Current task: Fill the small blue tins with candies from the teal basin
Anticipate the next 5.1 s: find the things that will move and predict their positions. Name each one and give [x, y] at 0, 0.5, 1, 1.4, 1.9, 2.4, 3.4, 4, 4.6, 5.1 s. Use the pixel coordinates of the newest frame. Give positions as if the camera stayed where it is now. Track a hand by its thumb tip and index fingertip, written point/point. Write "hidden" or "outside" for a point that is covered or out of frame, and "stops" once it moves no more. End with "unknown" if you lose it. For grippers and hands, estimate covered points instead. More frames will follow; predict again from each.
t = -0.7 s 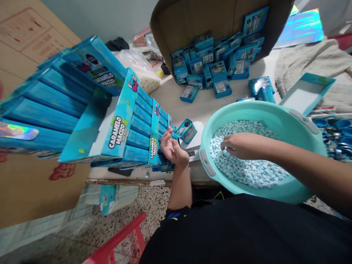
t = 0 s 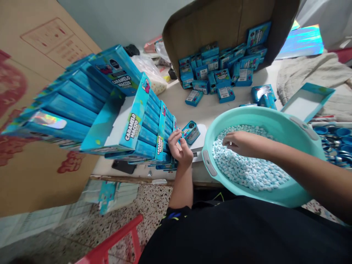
small blue candy tin: [190, 133] [190, 133] [190, 133] [190, 133] [190, 133] [190, 133] [190, 133] [175, 90] [119, 85] [126, 88]
left hand: [182, 142]/[182, 136] [200, 173]/[202, 168] [204, 181]/[206, 174] [199, 174]/[197, 169] [197, 173]/[196, 168] [195, 175]/[196, 171] [194, 173]/[195, 169] [138, 139]/[136, 131] [132, 139]/[134, 128] [133, 140]/[132, 129]
right hand: [227, 146]/[224, 149] [194, 123]/[191, 124] unknown

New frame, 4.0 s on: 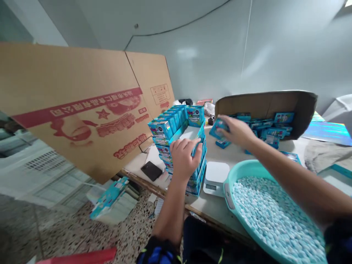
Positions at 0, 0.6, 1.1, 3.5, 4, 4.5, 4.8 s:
small blue candy tin: [219, 129] [191, 117] [193, 119] [197, 114] stops
small blue candy tin: [300, 164] [300, 164] [300, 164] [300, 164] [300, 164] [300, 164] [293, 156]
right hand: [219, 131]/[216, 119] [184, 113]/[183, 110] [189, 120]/[190, 110] outside [346, 196]/[340, 188] [320, 169]/[319, 165] [285, 165]/[290, 155]

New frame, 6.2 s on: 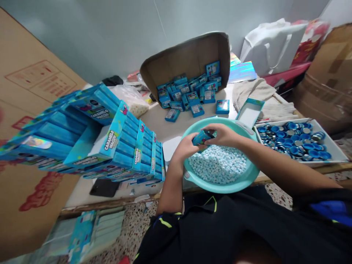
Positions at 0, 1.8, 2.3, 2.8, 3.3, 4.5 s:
small blue candy tin: [202, 137] [198, 139] [198, 135] [208, 142] [206, 143] [205, 141]
handful of white and blue candies: hidden hidden [213, 153] [215, 126] [214, 131] [209, 136]
left hand: [207, 147]/[203, 135] [208, 150]/[198, 139] [204, 142]/[197, 132] [205, 145]/[203, 139] [211, 149]/[210, 141] [213, 148]/[210, 137]

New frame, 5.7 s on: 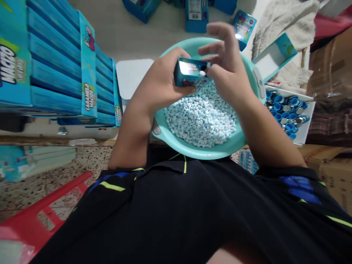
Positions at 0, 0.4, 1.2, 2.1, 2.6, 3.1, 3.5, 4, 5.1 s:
small blue candy tin: [192, 73] [194, 76] [186, 59] [190, 66] [192, 68] [192, 69] [192, 68] [185, 54] [188, 64]
left hand: [197, 92]/[194, 70] [196, 93]/[197, 72] [194, 79]/[185, 54] [191, 86]/[188, 57] [193, 89]/[190, 60] [191, 88]/[191, 62] [189, 89]/[192, 63] [193, 77]/[185, 54] [191, 85]/[190, 59]
right hand: [210, 74]/[200, 32] [203, 67]/[192, 51] [201, 83]/[200, 83] [187, 126]/[191, 118] [196, 146]/[185, 124] [189, 144]/[185, 129] [173, 111]/[179, 121] [178, 119]/[171, 94] unknown

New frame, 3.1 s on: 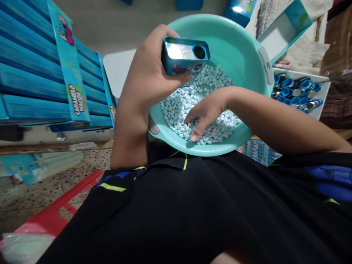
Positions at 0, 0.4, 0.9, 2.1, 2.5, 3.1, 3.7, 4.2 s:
small blue candy tin: [186, 57] [186, 56] [174, 38] [181, 52] [183, 55] [183, 55] [188, 73] [189, 80]
handful of white and blue candies: hidden hidden hidden hidden hidden [192, 124] [222, 48] [215, 53]
left hand: [186, 80]/[184, 48] [185, 81]/[185, 49] [188, 67]/[175, 38] [187, 77]/[182, 45] [185, 77]/[182, 49] [186, 79]/[182, 50] [188, 91]/[191, 65] [190, 98]/[196, 72]
right hand: [190, 142]/[184, 125] [168, 109]/[177, 117] [176, 116]/[166, 88] unknown

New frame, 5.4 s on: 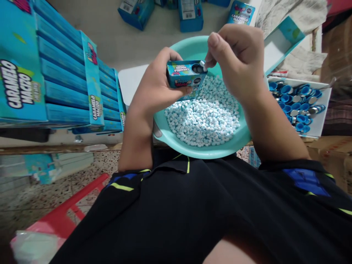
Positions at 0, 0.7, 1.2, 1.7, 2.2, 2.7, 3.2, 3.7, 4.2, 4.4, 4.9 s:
small blue candy tin: [187, 76] [187, 78] [187, 79] [179, 66] [176, 64] [180, 71] [191, 86] [190, 83] [189, 84] [189, 82] [181, 77]
handful of white and blue candies: hidden hidden hidden hidden [195, 124] [202, 83] [210, 60] [204, 75] [202, 80] [201, 79] hidden
left hand: [189, 92]/[184, 68] [192, 95]/[186, 73] [191, 95]/[186, 74] [190, 78]/[173, 54] [187, 79]/[173, 50] [186, 85]/[178, 60] [194, 102]/[191, 80] [194, 100]/[192, 75] [191, 99]/[191, 77] [190, 97]/[189, 76] [186, 90]/[184, 67]
right hand: [207, 33]/[212, 68] [192, 64]/[198, 72] [187, 65]/[197, 79] [196, 70]/[204, 83] [195, 140]/[190, 122] [188, 95]/[189, 91] [206, 30]/[193, 50] [218, 21]/[189, 51] [224, 17]/[196, 47] [198, 40]/[190, 51] [193, 67]/[188, 67]

